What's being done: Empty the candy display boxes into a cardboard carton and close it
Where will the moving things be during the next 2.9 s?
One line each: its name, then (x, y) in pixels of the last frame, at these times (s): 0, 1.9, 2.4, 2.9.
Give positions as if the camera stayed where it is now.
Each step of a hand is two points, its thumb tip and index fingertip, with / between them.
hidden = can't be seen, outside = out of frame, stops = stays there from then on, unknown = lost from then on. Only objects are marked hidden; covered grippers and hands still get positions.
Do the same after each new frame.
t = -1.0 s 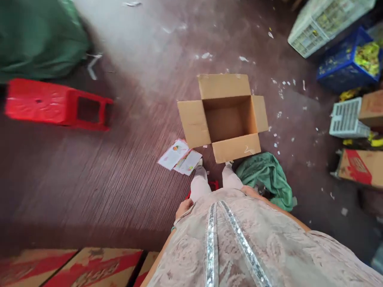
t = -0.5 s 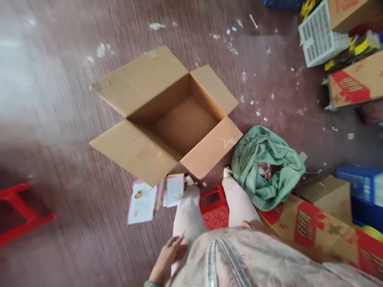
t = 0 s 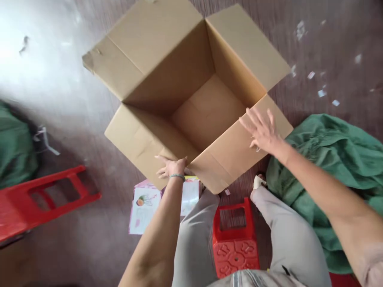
open brown cardboard carton: (193, 102) (234, 167) stops
pink candy display box: hidden (142, 218) (223, 202) (237, 169)
right hand: (248, 145)/(237, 123) (200, 204)/(203, 182) (248, 215)/(237, 176) (249, 158)/(240, 149)

